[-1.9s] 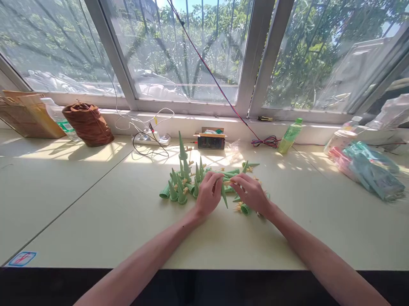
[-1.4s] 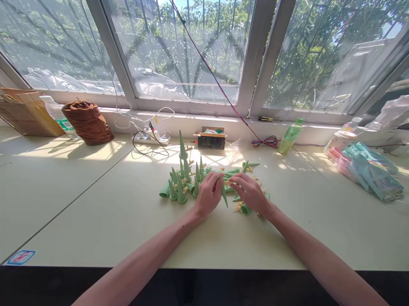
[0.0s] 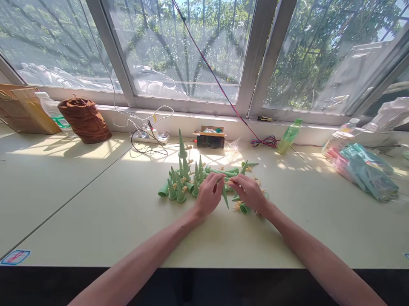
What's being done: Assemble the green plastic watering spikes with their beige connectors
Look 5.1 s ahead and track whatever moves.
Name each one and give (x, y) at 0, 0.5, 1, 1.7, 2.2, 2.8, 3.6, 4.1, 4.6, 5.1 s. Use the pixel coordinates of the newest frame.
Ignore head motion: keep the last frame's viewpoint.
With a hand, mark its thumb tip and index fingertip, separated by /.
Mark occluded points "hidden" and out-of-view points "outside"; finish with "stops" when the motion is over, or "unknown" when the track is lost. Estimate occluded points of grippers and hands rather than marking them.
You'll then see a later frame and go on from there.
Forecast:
right hand: (231, 184)/(230, 185) (232, 184)/(233, 190) (232, 184)/(238, 193) (231, 186)/(232, 190) (229, 186)/(230, 185) (230, 185)/(231, 185) (232, 185)/(232, 190) (231, 186)/(231, 188) (230, 187)/(232, 190) (231, 186)/(235, 194)

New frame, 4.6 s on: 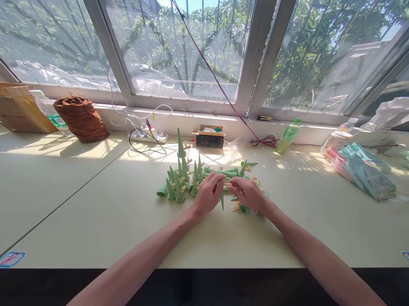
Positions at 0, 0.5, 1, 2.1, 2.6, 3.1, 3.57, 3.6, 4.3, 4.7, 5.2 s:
left hand: (224, 181)/(227, 180) (224, 181)/(227, 181) (224, 181)/(228, 181) (228, 190)/(231, 181) stops
right hand: (229, 186)/(231, 189) (230, 186)/(235, 193) (231, 186)/(238, 195) (232, 184)/(235, 190) (232, 184)/(236, 192) (231, 185)/(229, 186) (231, 184)/(232, 188) (232, 184)/(232, 188) (231, 184)/(233, 190) (230, 184)/(231, 189) (232, 184)/(230, 186)

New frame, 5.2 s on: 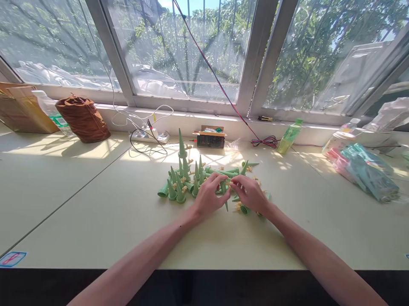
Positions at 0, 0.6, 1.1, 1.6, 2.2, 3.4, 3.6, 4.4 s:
left hand: (228, 189)/(230, 181) (229, 190)/(230, 182) (230, 194)/(235, 183) (235, 195)/(239, 189) (234, 193)/(239, 192) (231, 190)/(235, 182) (229, 189)/(231, 180) (228, 189)/(230, 179)
right hand: (232, 184)/(231, 186) (233, 185)/(233, 188) (232, 185)/(234, 189) (231, 187)/(235, 193) (231, 188)/(236, 196) (231, 186)/(232, 189) stops

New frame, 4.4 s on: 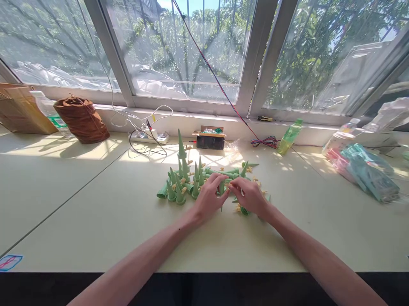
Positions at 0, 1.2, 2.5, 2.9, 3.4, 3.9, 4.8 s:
green plastic watering spike: (222, 190) (221, 192) (222, 192) (222, 191) (223, 188) (226, 190) (212, 204)
small beige connector: (228, 185) (229, 186) (228, 186) (228, 185) hidden hidden (225, 196)
left hand: (228, 190)/(231, 180) (227, 190)/(230, 181) (228, 189)/(231, 183) (228, 188)/(230, 183) (228, 188)/(230, 177) (232, 193)/(235, 183) (220, 204)/(226, 195)
right hand: (232, 186)/(231, 189) (232, 187)/(231, 189) (238, 183)/(243, 193) (236, 188)/(243, 199) (250, 171)/(257, 185) (253, 170)/(264, 181) (249, 171)/(260, 181)

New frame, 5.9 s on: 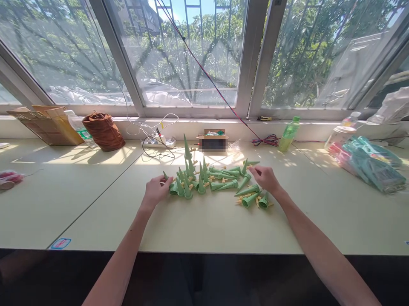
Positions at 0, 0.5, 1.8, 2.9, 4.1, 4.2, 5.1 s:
green plastic watering spike: (168, 179) (170, 179) (176, 177) stops
green plastic watering spike: (249, 190) (249, 190) (249, 190) (249, 190) (249, 190) (248, 191) (237, 185)
left hand: (174, 178)/(173, 182) (177, 180)/(174, 180) (191, 176)/(193, 168) (232, 188)/(231, 188) (238, 196)/(238, 198) (238, 196)/(237, 199) (234, 182)/(235, 186)
right hand: (249, 167)/(260, 177) (250, 168)/(260, 177) (250, 170)/(260, 178) (249, 169)/(258, 178) (247, 177)/(250, 180) (247, 177)/(251, 180) (247, 173)/(254, 182)

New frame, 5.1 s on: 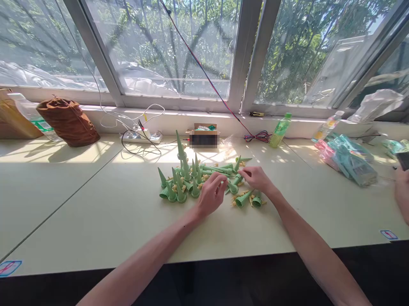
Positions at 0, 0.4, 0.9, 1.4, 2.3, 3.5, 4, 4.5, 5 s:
green plastic watering spike: (230, 184) (224, 192) (224, 187) (226, 189) (224, 186) (219, 175) stops
small beige connector: hidden hidden hidden (245, 168) (246, 170) (229, 178) (226, 178) stops
left hand: (227, 182)/(228, 186) (222, 180)/(222, 183) (229, 186)/(228, 190) (231, 191)/(224, 196) (230, 187)/(223, 195) (226, 180)/(224, 188) (220, 175)/(222, 185) (221, 176)/(221, 186) (222, 176)/(219, 187)
right hand: (239, 171)/(247, 180) (243, 167)/(242, 163) (242, 169)/(240, 167) (246, 168)/(243, 170) (247, 171)/(250, 172) (230, 176)/(232, 180) (231, 179)/(226, 179) (230, 179)/(227, 181) (229, 180)/(227, 183)

